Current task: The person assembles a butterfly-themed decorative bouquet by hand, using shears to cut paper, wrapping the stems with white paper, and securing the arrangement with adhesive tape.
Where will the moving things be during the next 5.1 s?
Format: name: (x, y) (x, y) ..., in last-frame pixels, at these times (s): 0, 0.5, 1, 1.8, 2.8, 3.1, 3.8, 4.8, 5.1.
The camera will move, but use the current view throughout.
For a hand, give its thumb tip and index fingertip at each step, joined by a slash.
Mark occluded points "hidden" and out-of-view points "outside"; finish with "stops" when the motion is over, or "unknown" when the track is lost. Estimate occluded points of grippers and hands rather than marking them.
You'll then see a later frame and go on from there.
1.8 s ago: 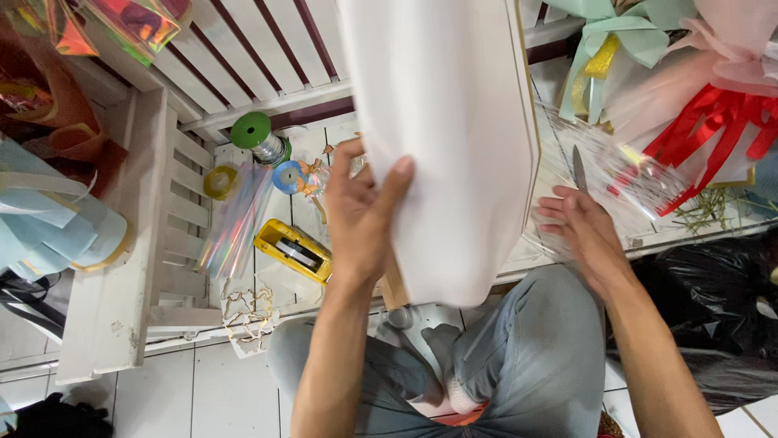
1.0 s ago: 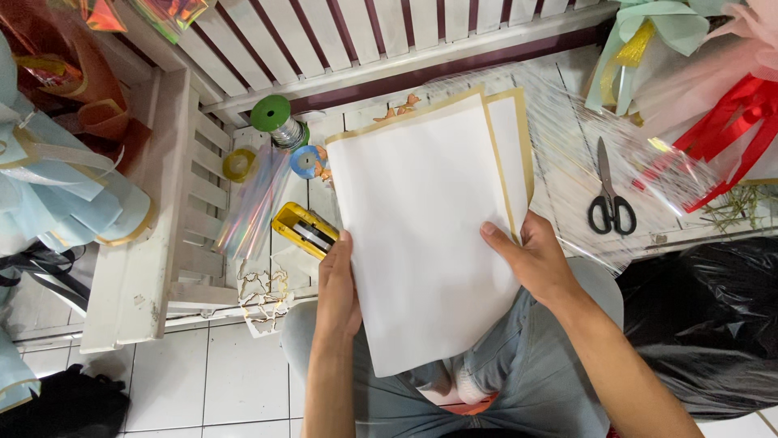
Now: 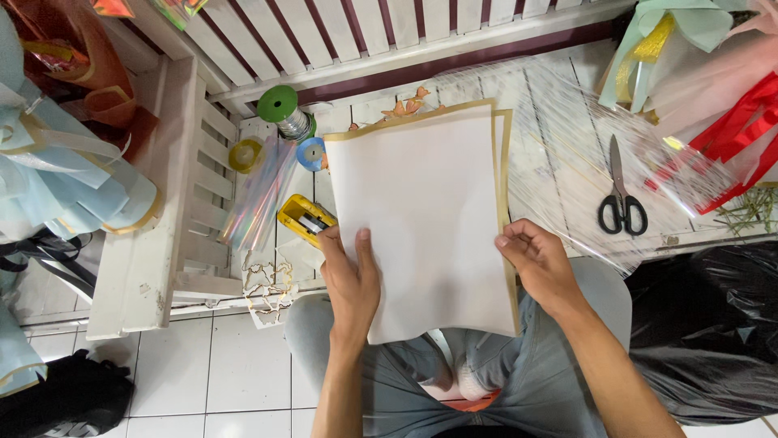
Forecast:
black-handled scissors: (620, 195) (620, 195) (620, 195) (620, 195) (620, 195) (629, 190) (584, 216) (488, 275) (482, 273)
white gold-edged paper sheet: (419, 221) (446, 243) (458, 276) (434, 237) (450, 237) (412, 187) (364, 198) (365, 215) (369, 215)
left hand: (364, 233)/(357, 236) (386, 255)/(369, 246) (358, 286)/(367, 263) (365, 280)/(380, 295) (388, 278)/(373, 255) (390, 265)/(377, 284) (396, 247)/(398, 252) (419, 252)/(417, 252) (413, 247)/(412, 249)
right hand: (499, 239)/(499, 240) (528, 230)/(533, 220) (542, 249)/(516, 231) (505, 254)/(505, 270) (522, 232)/(530, 241) (592, 207)/(607, 208) (573, 247)/(571, 248) (525, 283)/(471, 325) (515, 274)/(480, 312)

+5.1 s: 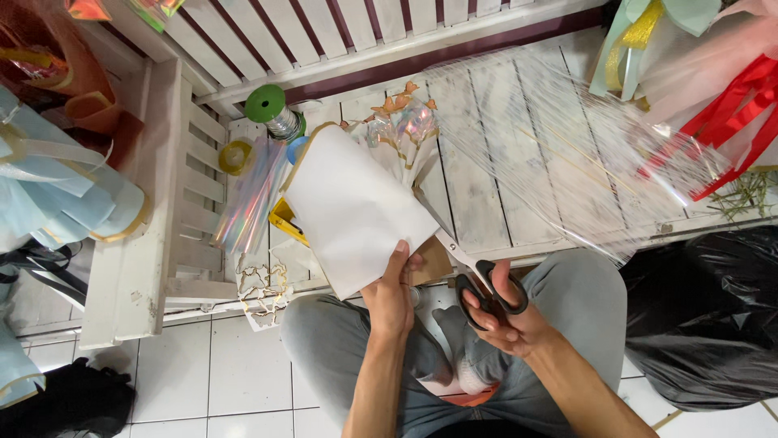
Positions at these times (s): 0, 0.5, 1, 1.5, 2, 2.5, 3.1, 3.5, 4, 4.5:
black-handled scissors: (468, 263) (503, 204) (686, 169) (638, 213) (585, 205) (518, 256) (484, 277) (480, 257) (508, 211) (603, 172)
white gold-edged paper sheet: (357, 209) (426, 197) (588, 172) (537, 163) (482, 203) (405, 207) (403, 219) (410, 234) (424, 247) (495, 194)
left hand: (403, 240)/(402, 242) (454, 264)/(452, 270) (533, 208)/(524, 196) (476, 178)/(475, 183) (429, 232)/(479, 220) (407, 221)/(413, 220) (418, 233)/(410, 227) (427, 249)/(413, 236) (451, 255)/(463, 283) (542, 186)/(559, 203)
right hand: (507, 264)/(473, 303) (545, 206)/(499, 238) (720, 195)/(646, 208) (645, 231)/(591, 232) (524, 237)/(553, 220) (558, 287)/(507, 305) (536, 299)/(477, 337) (520, 263)/(479, 309) (532, 206)/(498, 245) (601, 189)/(617, 191)

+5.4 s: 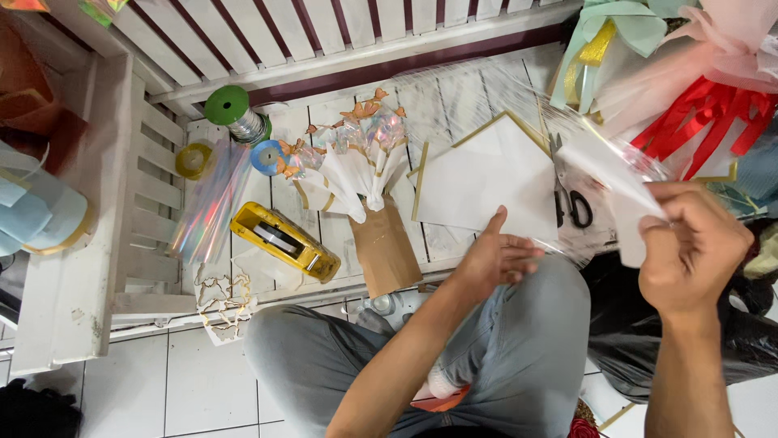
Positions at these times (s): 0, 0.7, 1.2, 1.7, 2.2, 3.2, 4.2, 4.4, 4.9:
butterfly bouquet: (367, 189) (367, 189) (367, 189) (367, 189) (367, 189) (356, 177) (364, 184) (373, 180) (368, 210)
white gold-edged paper sheet: (614, 189) (441, 281) (431, 310) (412, 249) (417, 241) (400, 250) (394, 261) (396, 254) (391, 283)
left hand: (505, 209)/(529, 247) (371, 256)/(376, 274) (376, 296)/(372, 282) (357, 207)/(355, 208) (359, 204)/(338, 206) (358, 200)/(329, 211) (368, 213)/(342, 215) (350, 233)/(346, 219) (314, 266)/(306, 260)
right hand: (658, 219)/(661, 231) (485, 247)/(516, 216) (458, 283)/(454, 269) (426, 189)/(421, 193) (420, 185)/(416, 190) (375, 204)/(395, 197) (366, 207)/(372, 195) (380, 199)/(381, 190) (369, 228)/(371, 219)

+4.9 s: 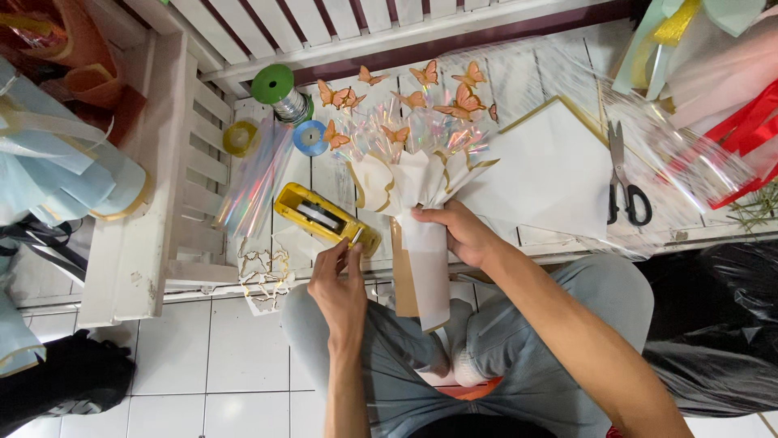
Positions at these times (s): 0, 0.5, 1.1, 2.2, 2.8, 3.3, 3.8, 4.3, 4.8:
butterfly bouquet: (413, 192) (400, 197) (410, 200) (476, 208) (490, 219) (451, 222) (437, 235) (459, 225) (450, 206)
white gold-edged paper sheet: (428, 268) (403, 276) (401, 279) (473, 296) (479, 302) (448, 315) (459, 340) (466, 318) (461, 286)
left hand: (354, 245)/(346, 238) (348, 227)/(357, 224) (380, 233)/(384, 232) (364, 231)/(364, 219) (371, 232)/(377, 230) (416, 256)/(414, 256) (421, 285)/(421, 293) (417, 263)/(424, 251) (461, 236)/(437, 238)
right hand: (410, 211)/(411, 202) (392, 217)/(403, 209) (374, 217)/(414, 203) (462, 231)/(474, 228) (474, 244)/(481, 231) (446, 250)/(445, 218) (446, 271)/(435, 246) (462, 252)/(454, 224) (449, 226)/(465, 209)

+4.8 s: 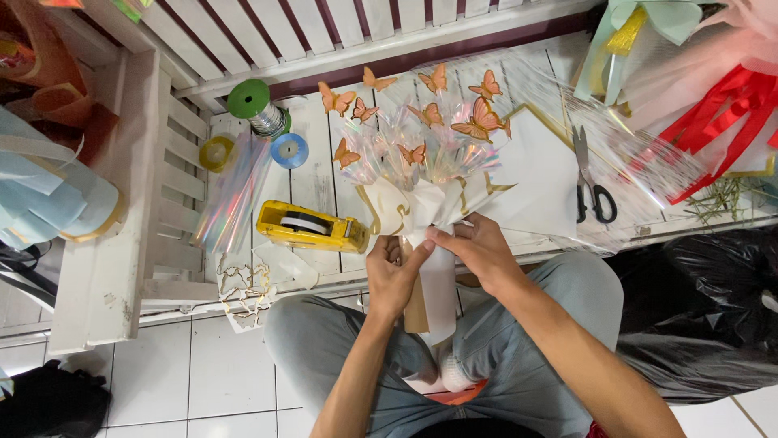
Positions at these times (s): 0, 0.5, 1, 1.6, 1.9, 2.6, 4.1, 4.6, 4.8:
butterfly bouquet: (423, 213) (425, 184) (436, 182) (427, 178) stops
white gold-edged paper sheet: (439, 290) (443, 253) (446, 255) (434, 231) (434, 231) (434, 231) hidden hidden hidden
white gold-edged paper sheet: (531, 189) (515, 184) (546, 195) (476, 288) (394, 311) (363, 325) (412, 289) (385, 269) (383, 265)
left hand: (436, 242)/(414, 245) (428, 206)/(417, 209) (429, 214)/(410, 204) (446, 269)/(413, 221) (399, 317)/(390, 289) (440, 351)/(422, 309) (395, 216)/(398, 217) (361, 211)/(371, 218) (376, 215)/(368, 208)
right hand: (424, 232)/(440, 216) (543, 241)/(539, 203) (635, 200)/(614, 182) (576, 273)/(588, 266) (529, 294)/(531, 273) (459, 313)/(451, 294) (466, 202)/(468, 205) (438, 195)/(445, 215) (439, 190)/(448, 212)

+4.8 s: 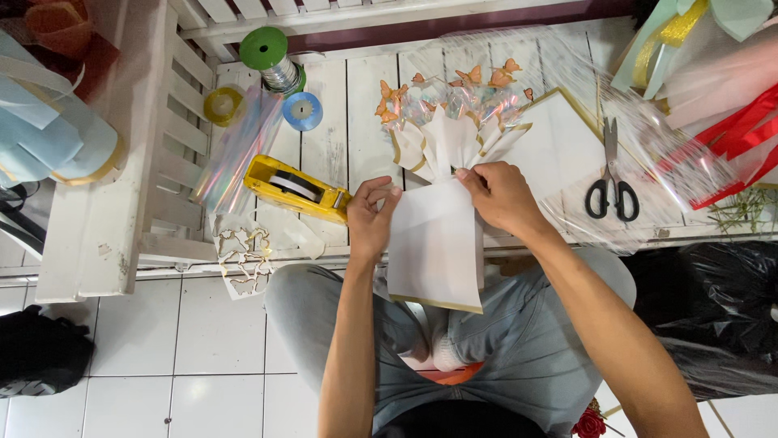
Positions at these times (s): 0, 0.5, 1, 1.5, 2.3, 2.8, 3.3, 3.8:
butterfly bouquet: (452, 152) (452, 152) (452, 152) (450, 162) (456, 156) (450, 156) (440, 167) (444, 169)
white gold-edged paper sheet: (435, 246) (431, 239) (441, 239) (447, 243) (456, 247) (439, 250) (450, 258) (448, 260)
left hand: (398, 190)/(390, 182) (401, 175)/(399, 174) (434, 187)/(417, 191) (437, 187)/(421, 193) (445, 187)/(421, 191) (429, 190)/(431, 189) (454, 196)/(428, 191) (444, 193)/(421, 190)
right hand: (468, 170)/(474, 194) (460, 180)/(462, 183) (456, 178)/(459, 188) (452, 177)/(484, 178) (459, 175)/(463, 165) (469, 175)/(457, 171) (458, 183)/(452, 182) (445, 184)/(442, 179)

